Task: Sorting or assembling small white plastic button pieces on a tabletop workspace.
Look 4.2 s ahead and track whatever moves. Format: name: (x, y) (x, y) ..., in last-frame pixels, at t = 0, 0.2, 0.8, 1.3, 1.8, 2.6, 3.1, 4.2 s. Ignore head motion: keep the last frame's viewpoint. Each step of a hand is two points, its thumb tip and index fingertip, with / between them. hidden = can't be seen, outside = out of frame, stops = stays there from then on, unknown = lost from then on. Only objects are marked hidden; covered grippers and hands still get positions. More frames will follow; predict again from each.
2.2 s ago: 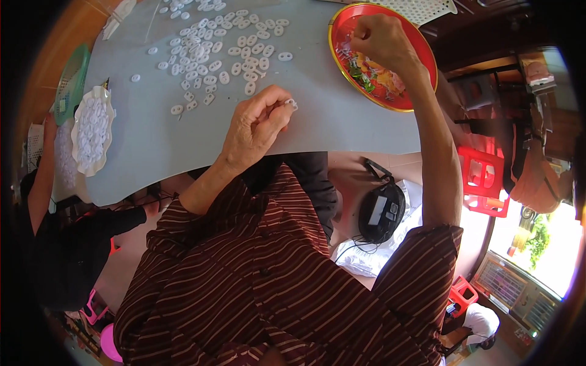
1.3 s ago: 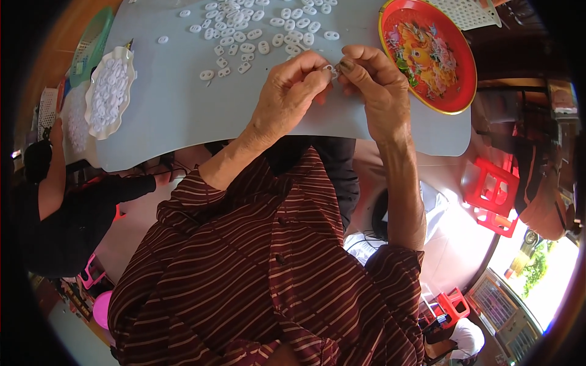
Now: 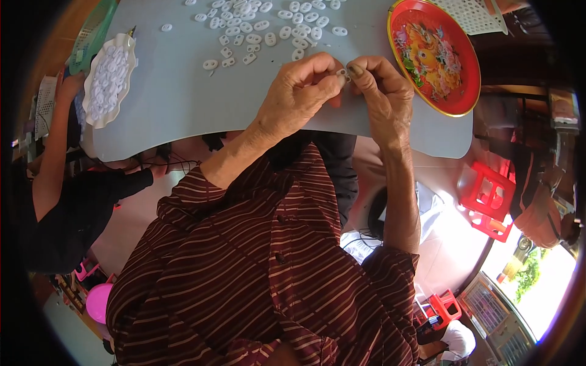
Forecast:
white plastic button shell: (343, 74) (342, 72) (346, 76) (357, 71) (350, 72) (364, 68) (364, 66) (354, 69)
white oval two-hole button cover: (340, 31) (340, 31) (340, 31) (340, 31) (347, 39) (357, 52) (358, 48) (363, 58)
left hand: (342, 78)/(338, 87) (341, 78)/(339, 85) (344, 79)/(343, 88) (331, 43)/(336, 35) (330, 37)/(335, 31) (350, 52)/(357, 52) (358, 49)/(357, 58) (361, 57)/(347, 65)
right hand: (352, 69)/(350, 70) (350, 67)/(349, 70) (353, 66)/(349, 77) (361, 69)/(356, 71) (358, 71)/(353, 70) (372, 65)/(365, 62) (366, 69)/(368, 57) (363, 68)/(369, 53)

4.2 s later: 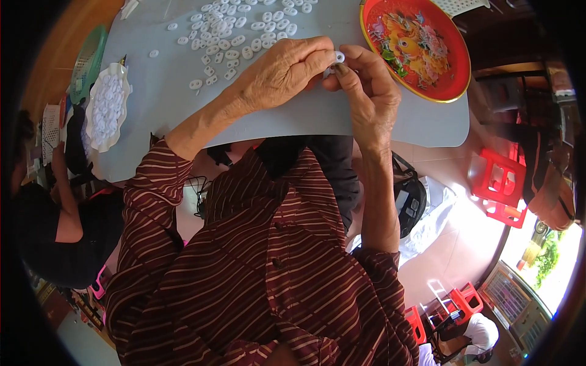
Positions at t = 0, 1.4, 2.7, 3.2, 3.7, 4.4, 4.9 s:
white oval two-hole button cover: (337, 58) (330, 73) hidden hidden hidden hidden hidden
white plastic button shell: (233, 63) (233, 63) (233, 63) (233, 63) (233, 63) (238, 62) (248, 52)
left hand: (333, 57)/(324, 67) (321, 66)/(317, 70) (329, 81)/(328, 90) (309, 99)/(315, 112) (319, 109)/(324, 111) (330, 121)/(336, 107) (293, 106)/(297, 112)
right hand: (338, 67)/(343, 52) (323, 84)/(334, 69) outside (316, 14)/(312, 8) (287, 40)/(282, 36) (259, 55)/(254, 57) (259, 54)/(256, 50)

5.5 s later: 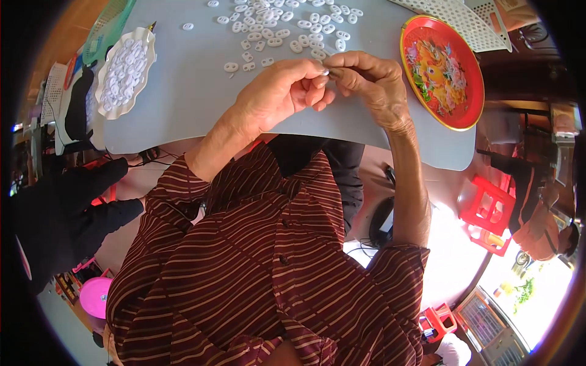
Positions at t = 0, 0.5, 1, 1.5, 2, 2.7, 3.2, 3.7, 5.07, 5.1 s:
white plastic button shell: (325, 72) (329, 66) (311, 92) (309, 97) (305, 97) (305, 96) (312, 80) (319, 77) (320, 82) (321, 82)
left hand: (319, 64)/(317, 88) (326, 69)/(325, 70) (306, 93)/(309, 99) (304, 99)/(302, 101) (298, 97)/(299, 100) (300, 96)/(299, 100) (312, 81)/(315, 88) (318, 78)/(319, 86) (321, 82)/(318, 94) (320, 82)/(317, 95)
right hand: (336, 73)/(328, 65) (338, 68)/(333, 68) (365, 58)/(363, 59) (347, 57)/(347, 52) (440, 77)/(438, 72) (434, 82)/(431, 76) (340, 80)/(333, 72) (335, 75)/(334, 64) (333, 79)/(329, 79) (333, 79)/(329, 78)

